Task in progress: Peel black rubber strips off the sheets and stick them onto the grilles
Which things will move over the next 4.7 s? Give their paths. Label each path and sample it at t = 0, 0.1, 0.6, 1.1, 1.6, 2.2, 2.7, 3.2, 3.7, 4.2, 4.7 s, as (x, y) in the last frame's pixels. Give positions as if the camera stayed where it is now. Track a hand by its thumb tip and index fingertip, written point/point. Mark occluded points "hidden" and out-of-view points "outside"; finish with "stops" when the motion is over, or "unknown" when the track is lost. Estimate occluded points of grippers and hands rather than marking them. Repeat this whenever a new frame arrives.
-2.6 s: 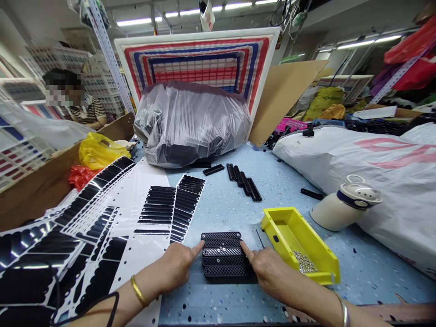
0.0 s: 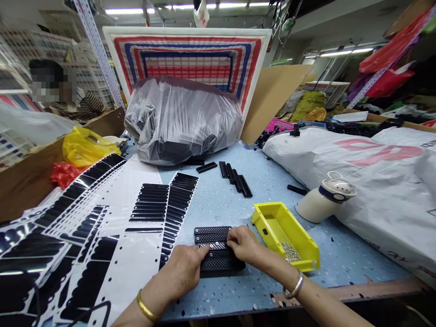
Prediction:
left hand: (195, 258)/(210, 249) (195, 258)/(210, 250) (195, 258)/(209, 250) (194, 259)/(209, 248) (194, 259)/(209, 247) (195, 259)/(209, 248) (194, 258)/(208, 247) (177, 262)/(199, 248) (184, 266)/(204, 252) (195, 268)/(210, 256) (191, 271)/(206, 251)
right hand: (230, 242)/(227, 247) (231, 245)/(229, 253) (235, 239)/(231, 247) (254, 267)/(230, 245) (260, 267)/(235, 245) (243, 253)/(234, 254) (256, 263)/(233, 244) (256, 265)/(233, 244) (246, 252)/(231, 244) (223, 244)/(221, 252) (233, 256)/(224, 249)

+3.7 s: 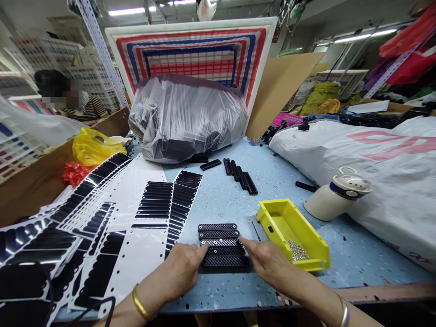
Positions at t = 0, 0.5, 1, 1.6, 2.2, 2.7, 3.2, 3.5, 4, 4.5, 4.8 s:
left hand: (189, 262)/(208, 249) (199, 265)/(215, 253) (195, 267)/(210, 248) (193, 269)/(212, 250) (192, 271)/(211, 250) (182, 272)/(203, 252) (189, 272)/(205, 255) (195, 290)/(210, 270) (196, 283)/(213, 257) (190, 285)/(214, 261) (180, 282)/(206, 261)
right hand: (251, 250)/(235, 242) (227, 241)/(225, 249) (238, 253)/(228, 247) (259, 279)/(233, 252) (268, 278)/(240, 251) (261, 274)/(241, 252) unknown

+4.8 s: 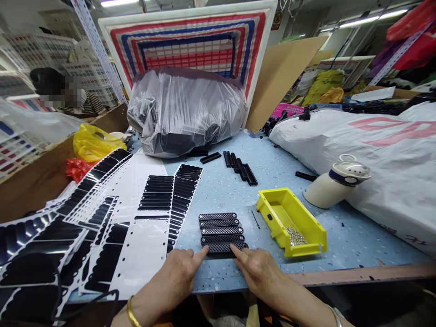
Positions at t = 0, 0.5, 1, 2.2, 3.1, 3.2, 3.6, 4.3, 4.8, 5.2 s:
left hand: (183, 267)/(207, 248) (182, 269)/(206, 249) (191, 267)/(207, 252) (211, 269)/(220, 246) (210, 268)/(220, 246) (209, 268)/(220, 246) (210, 268)/(219, 246) (210, 269)/(220, 246) (210, 271)/(219, 247) (195, 247)/(201, 232)
right hand: (240, 258)/(227, 247) (249, 253)/(240, 247) (289, 239)/(284, 238) (248, 248)/(239, 243) (268, 269)/(243, 246) (268, 265)/(242, 246) (266, 266)/(243, 248) (259, 250)/(244, 241) (262, 258)/(243, 242) (249, 236)/(237, 232)

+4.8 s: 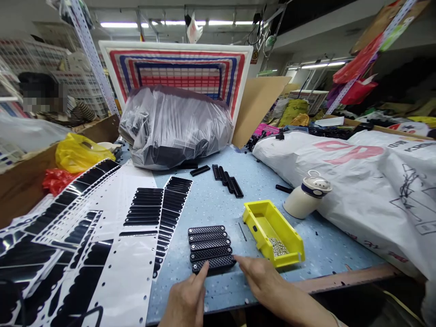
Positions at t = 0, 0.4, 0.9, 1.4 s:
left hand: (198, 289)/(207, 262) (183, 264)/(189, 247) (185, 253)/(197, 242) (184, 237)/(192, 224)
right hand: (248, 270)/(230, 254) (236, 248)/(225, 245) (235, 246)/(224, 241) (227, 227)/(216, 227)

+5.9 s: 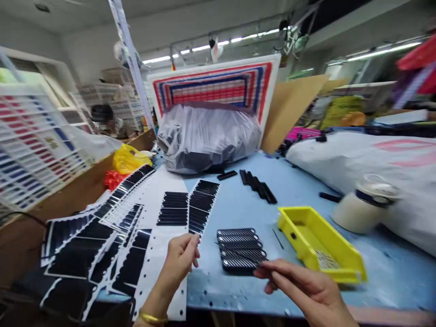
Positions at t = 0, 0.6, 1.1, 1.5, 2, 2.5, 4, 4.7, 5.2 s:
black rubber strip: (242, 255) (256, 292) (254, 303) (267, 263) (254, 276) (248, 275) (245, 274) (244, 276) (244, 277)
black mesh grille: (244, 264) (244, 264) (244, 264) (244, 264) (251, 276) (246, 272) (244, 271) (244, 273) (245, 274)
left hand: (197, 234)/(198, 248) (237, 275)/(231, 276) (234, 280)/(231, 286) (225, 279)/(221, 270) (223, 282)/(225, 272) (225, 278)/(228, 270) (226, 267)/(225, 270) stops
right hand: (273, 280)/(263, 275) (297, 306)/(287, 294) (277, 313)/(269, 314) (284, 275)/(279, 271) (276, 278)/(268, 276) (267, 275)/(259, 271) (265, 276)/(255, 273) (264, 281)/(255, 276) (263, 283)/(257, 279)

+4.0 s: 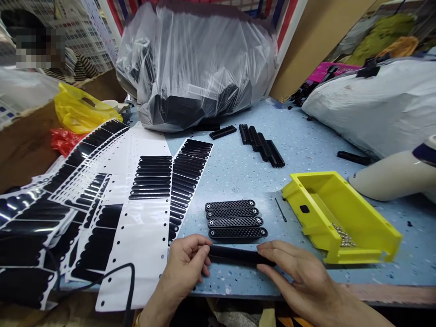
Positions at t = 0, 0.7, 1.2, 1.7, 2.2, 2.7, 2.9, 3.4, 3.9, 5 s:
black mesh grille: (238, 258) (238, 260) (240, 261) (241, 262) (242, 262) (242, 263) (242, 263) (242, 263) (242, 263) (247, 265)
right hand: (266, 259)/(253, 256) (263, 263)/(252, 256) (262, 265)/(253, 258) (260, 268)/(252, 257) (261, 268)/(254, 252) (265, 264)/(256, 256) (263, 264)/(255, 255) (266, 268)/(254, 254) stops

